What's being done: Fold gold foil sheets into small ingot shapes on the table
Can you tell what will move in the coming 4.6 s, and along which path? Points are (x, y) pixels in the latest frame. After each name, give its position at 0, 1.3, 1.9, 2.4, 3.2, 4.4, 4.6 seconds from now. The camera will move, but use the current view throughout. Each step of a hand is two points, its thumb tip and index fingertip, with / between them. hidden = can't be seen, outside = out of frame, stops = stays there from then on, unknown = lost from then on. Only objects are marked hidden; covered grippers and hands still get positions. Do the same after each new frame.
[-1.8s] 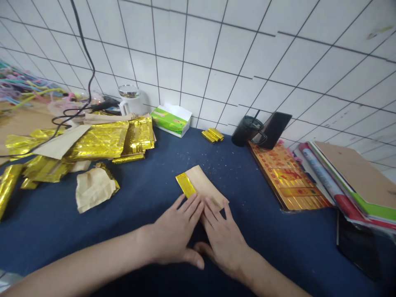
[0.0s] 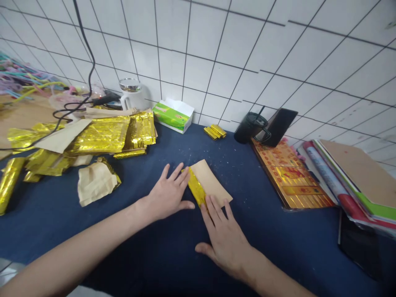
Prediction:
gold foil sheet with tan paper backing: (207, 186) (208, 186) (208, 184) (203, 190) (201, 189) (207, 203) (207, 205)
left hand: (197, 210)/(194, 178) (198, 213)/(197, 181) (193, 204)/(196, 178) (197, 253)/(200, 207) (197, 246)/(199, 205) (196, 207)/(199, 190) (193, 206)/(201, 190)
right hand: (193, 250)/(200, 206) (191, 266)/(197, 218) (202, 235)/(203, 209) (218, 202)/(219, 194) (214, 208)/(220, 183) (187, 277)/(193, 224) (185, 281)/(192, 228)

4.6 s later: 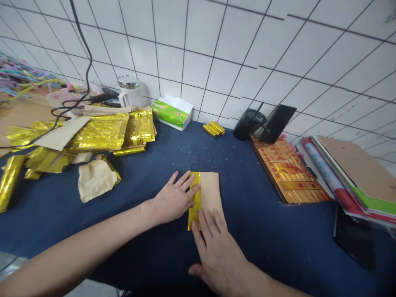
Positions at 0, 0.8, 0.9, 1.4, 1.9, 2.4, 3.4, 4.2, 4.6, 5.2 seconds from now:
gold foil sheet with tan paper backing: (206, 200) (205, 213) (207, 205) (205, 198) (206, 199) (207, 193) (206, 191) stops
left hand: (193, 201)/(200, 186) (195, 214)/(207, 204) (196, 214)/(206, 202) (196, 208)/(197, 191) (196, 231)/(198, 190) (192, 217)/(198, 187) (201, 201)/(198, 187) (194, 193)/(196, 190) (193, 194)/(201, 187) (193, 196)/(201, 189)
right hand: (185, 273)/(192, 223) (209, 203)/(210, 187) (211, 199)/(214, 184) (197, 219)/(202, 189) (222, 219)/(212, 196) (225, 207)/(215, 201) (216, 195)/(217, 200) (215, 192)/(217, 198) (214, 193)/(215, 193) (214, 194)/(212, 192)

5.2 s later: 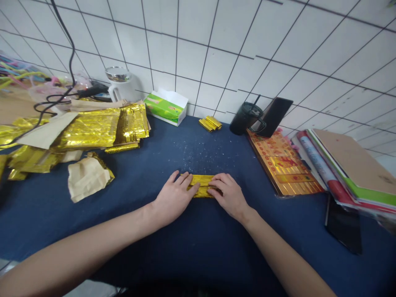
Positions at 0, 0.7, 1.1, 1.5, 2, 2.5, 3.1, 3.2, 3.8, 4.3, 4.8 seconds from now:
left hand: (189, 192)/(198, 185) (190, 195)/(199, 189) (190, 195)/(198, 190) (197, 217)/(200, 189) (199, 240)/(205, 194) (199, 237)/(204, 195) (196, 229)/(204, 193) (191, 220)/(201, 191) (227, 239)/(223, 187) (197, 214)/(199, 179) unknown
right hand: (210, 189)/(209, 187) (211, 188)/(208, 187) (210, 188)/(209, 186) (210, 188)/(209, 187) (212, 186)/(208, 186) (185, 225)/(194, 186) (208, 211)/(211, 183) (203, 211)/(209, 182) (199, 214)/(199, 187) (198, 212)/(204, 182) unknown

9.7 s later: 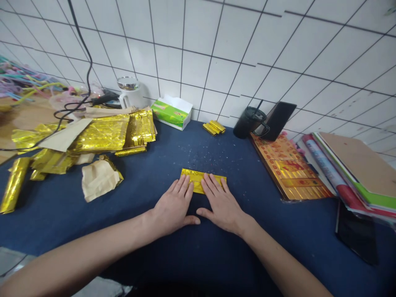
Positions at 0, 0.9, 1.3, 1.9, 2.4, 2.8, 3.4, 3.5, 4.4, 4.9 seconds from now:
left hand: (199, 221)/(193, 185) (199, 221)/(194, 184) (209, 231)/(206, 183) (202, 220)/(196, 178) (204, 216)/(195, 177) (204, 215)/(195, 176) (202, 214)/(196, 177) (204, 215)/(196, 177) (225, 213)/(217, 176) (201, 206)/(196, 174)
right hand: (197, 211)/(200, 181) (195, 211)/(201, 180) (197, 208)/(201, 180) (196, 211)/(200, 180) (198, 207)/(202, 180) (217, 209)/(220, 183) (189, 200)/(195, 174) (198, 204)/(202, 177) (207, 205)/(207, 180) (205, 204)/(209, 178)

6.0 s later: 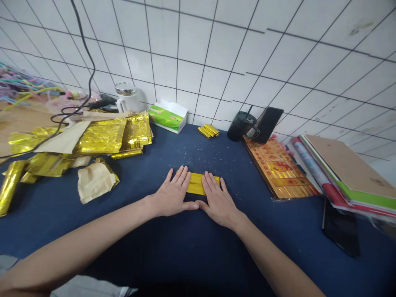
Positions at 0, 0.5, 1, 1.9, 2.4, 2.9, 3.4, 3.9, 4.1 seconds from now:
gold foil sheet with tan paper backing: (198, 184) (198, 183) (198, 183) (198, 183) (201, 186) (203, 187) (202, 185) (203, 191) (204, 191)
left hand: (202, 207)/(194, 174) (207, 210)/(201, 177) (198, 208)/(196, 178) (199, 208)/(195, 177) (194, 190)/(200, 173) (192, 187)/(201, 173) (203, 197)/(208, 189) (197, 204)/(205, 201) (197, 210)/(206, 201)
right hand: (197, 200)/(202, 177) (199, 199)/(202, 177) (188, 196)/(195, 171) unknown

